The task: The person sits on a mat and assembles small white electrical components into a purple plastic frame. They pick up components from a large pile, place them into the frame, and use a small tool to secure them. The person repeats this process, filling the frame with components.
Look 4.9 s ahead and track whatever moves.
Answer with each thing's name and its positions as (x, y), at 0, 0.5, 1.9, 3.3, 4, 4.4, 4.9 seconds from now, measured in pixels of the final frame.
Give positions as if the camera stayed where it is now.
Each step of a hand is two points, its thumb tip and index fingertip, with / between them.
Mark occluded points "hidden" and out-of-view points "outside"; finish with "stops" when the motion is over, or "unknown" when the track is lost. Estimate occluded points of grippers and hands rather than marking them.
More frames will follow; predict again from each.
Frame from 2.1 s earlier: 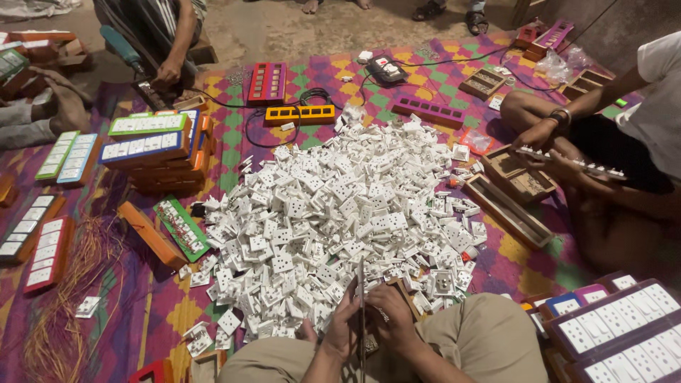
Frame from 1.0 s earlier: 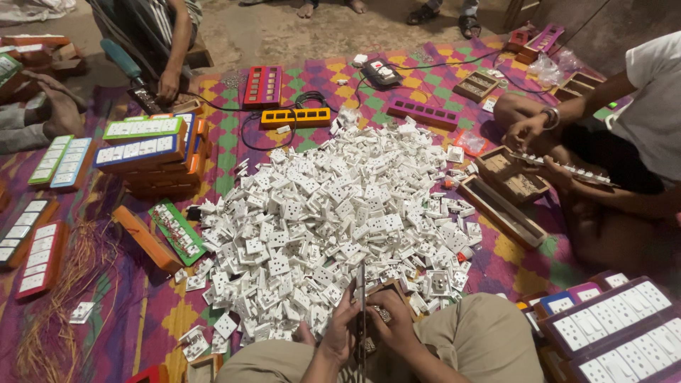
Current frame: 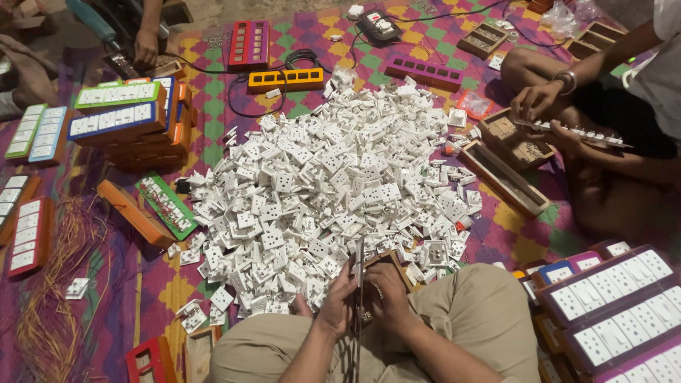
dark purple plastic switchboard frame: (359, 298) (359, 299) (356, 317) (408, 246) (331, 234) (341, 234) (353, 241)
left hand: (354, 279)/(355, 255) (356, 278)/(355, 253) (350, 278)/(353, 253) (362, 276)/(342, 234) (335, 257)/(344, 256) (337, 257)/(346, 251) (344, 262)/(360, 263)
right hand: (369, 291)/(366, 278) (368, 290)/(367, 278) (376, 293)/(374, 278) (434, 212)/(423, 210) (385, 299)/(387, 296) (386, 293)/(386, 293) (368, 265)/(365, 260)

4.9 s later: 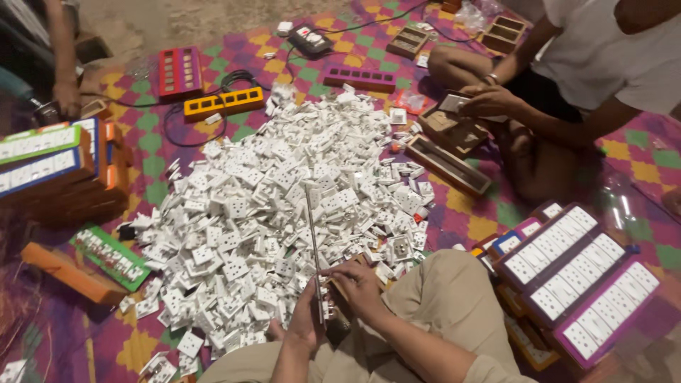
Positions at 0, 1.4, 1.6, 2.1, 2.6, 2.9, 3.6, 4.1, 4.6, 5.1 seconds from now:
dark purple plastic switchboard frame: (316, 255) (316, 259) (319, 258) (332, 260) (320, 257) (322, 261) (327, 252) (317, 250) (311, 243) (310, 245)
left hand: (311, 277)/(328, 275) (312, 288)/(327, 278) (314, 288)/(328, 279) (323, 291)/(335, 281) (314, 289)/(331, 282) (317, 285)/(332, 280) (321, 280)/(336, 274) (318, 276)/(329, 266) (321, 274)/(315, 253) (318, 276)/(311, 259)
right hand: (335, 275)/(331, 271) (329, 292)/(328, 285) (329, 291)/(330, 285) (335, 280)/(336, 277) (331, 289)/(332, 275) (336, 290)/(331, 278) (337, 288)/(337, 279) (340, 279)/(339, 268) (354, 293)/(357, 295) (355, 291)/(356, 291)

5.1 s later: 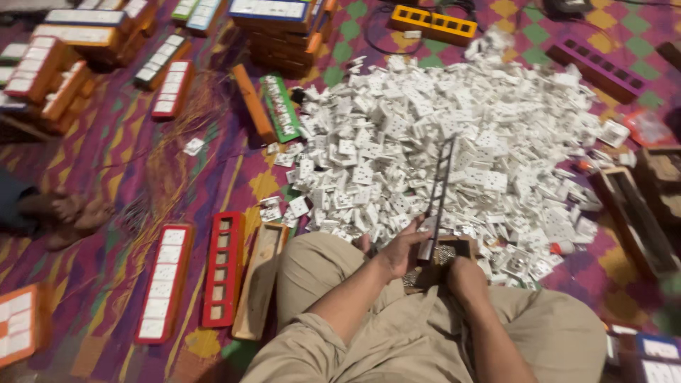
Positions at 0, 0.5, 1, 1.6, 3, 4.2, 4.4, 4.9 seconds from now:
dark purple plastic switchboard frame: (439, 199) (433, 202) (429, 200) (440, 201) (451, 202) (455, 201) (449, 210) (446, 208)
left hand: (430, 230)/(430, 212) (422, 234)/(425, 213) (419, 233)/(426, 216) (421, 239)/(430, 221) (429, 239)/(438, 223) (428, 244)/(439, 224) stops
right hand: (447, 265)/(447, 266) (438, 274)/(440, 270) (446, 264)/(446, 263) (429, 250)/(433, 241) (437, 247)/(441, 244) (436, 250)/(441, 247) (433, 253)/(439, 249) (432, 255)/(437, 250)

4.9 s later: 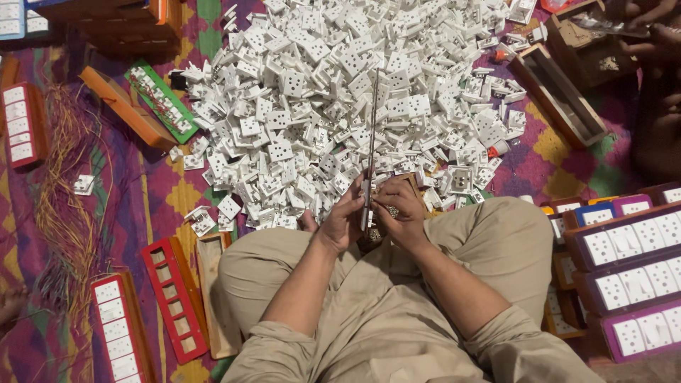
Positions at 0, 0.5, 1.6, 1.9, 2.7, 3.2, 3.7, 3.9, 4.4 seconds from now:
dark purple plastic switchboard frame: (371, 152) (372, 155) (362, 161) (360, 160) (370, 155) (373, 153) (371, 156) (372, 154) (388, 155)
left hand: (363, 200)/(370, 171) (364, 201)/(371, 172) (353, 205)/(362, 173) (351, 204)/(361, 172) (362, 200)/(371, 169) (363, 202)/(373, 170) (361, 200)/(373, 171) (360, 202)/(369, 174) (376, 214)/(344, 173)
right hand: (373, 205)/(375, 199) (374, 206)/(376, 201) (363, 207)/(369, 200) (367, 213)/(370, 200) (374, 216)/(374, 197) (383, 214)/(378, 196) (380, 214)/(378, 196) (382, 215)/(377, 196) (393, 196)/(390, 182)

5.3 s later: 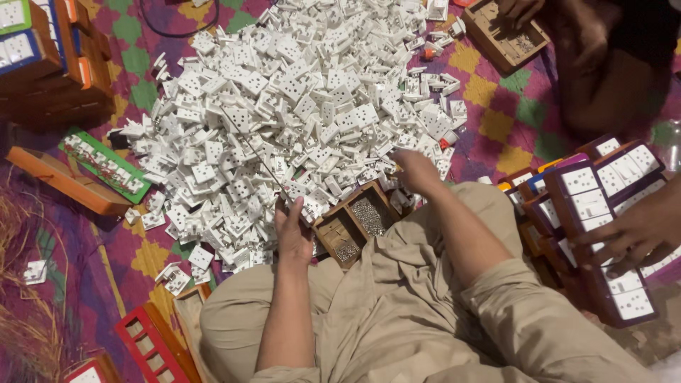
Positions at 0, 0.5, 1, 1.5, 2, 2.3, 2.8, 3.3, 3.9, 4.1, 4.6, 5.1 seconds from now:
dark purple plastic switchboard frame: (271, 176) (279, 167) (287, 160) (317, 157) (361, 164) (365, 169) (387, 216) (373, 208) (335, 223) (337, 223) (335, 229) (310, 251)
white switch module: hidden hidden hidden hidden (342, 187) (344, 189) (365, 221) (342, 190) (298, 203) (304, 203) (304, 202) (282, 226)
white socket module: hidden hidden hidden hidden hidden hidden hidden (369, 205) (318, 213) (322, 213) (322, 214) (297, 237)
left hand: (302, 200)/(290, 190) (310, 200)/(293, 187) (317, 196)/(293, 183) (327, 207)/(286, 179) (344, 218)/(317, 180) (345, 218)/(321, 181) (341, 247)/(343, 200) (294, 216)/(319, 167) (258, 205)/(295, 179) (263, 204)/(299, 178) (264, 196)/(302, 173) (241, 218)/(273, 195)
right hand: (394, 170)/(389, 151) (391, 172)/(383, 163) (370, 170)/(361, 162) (392, 148)/(390, 145) (346, 188)/(346, 179) (349, 197)/(363, 178) (400, 245)/(381, 198) (383, 248)/(379, 200) (378, 199)/(380, 193) (355, 233)/(351, 221) (327, 246)/(326, 239) (327, 254)/(329, 242)

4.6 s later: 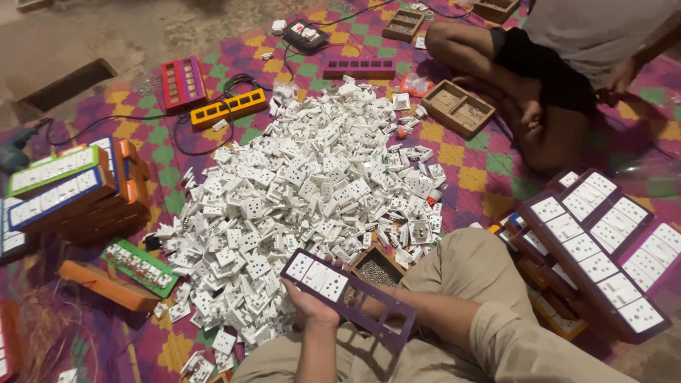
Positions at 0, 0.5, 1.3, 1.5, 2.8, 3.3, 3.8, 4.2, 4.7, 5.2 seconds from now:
dark purple plastic switchboard frame: (348, 299) (327, 326) (334, 326) (333, 325) (348, 313) (347, 314) (347, 315) (346, 315) (340, 301) (342, 304)
white switch module: (316, 277) (298, 304) (305, 303) (307, 303) (331, 301) (329, 300) (328, 300) (322, 298) (318, 281) (317, 281)
white socket module: (333, 286) (313, 313) (323, 315) (323, 315) (350, 314) (348, 312) (346, 312) (341, 311) (335, 296) (336, 295)
left hand: (279, 277)/(311, 251) (260, 300)/(287, 275) (263, 303)/(299, 273) (267, 300)/(303, 273) (290, 304)/(324, 276) (288, 304)/(322, 276) (288, 302)/(316, 275) (283, 298)/(314, 272) (280, 277)/(316, 256) (278, 278)/(309, 257)
right hand: (343, 319)/(341, 312) (343, 326)/(344, 314) (350, 265)/(348, 260) (352, 265)/(350, 261) (362, 304)/(358, 297) (359, 304)/(357, 299) (358, 306)/(352, 292) (354, 306)/(349, 299) (360, 311)/(349, 288) (366, 290)/(361, 275)

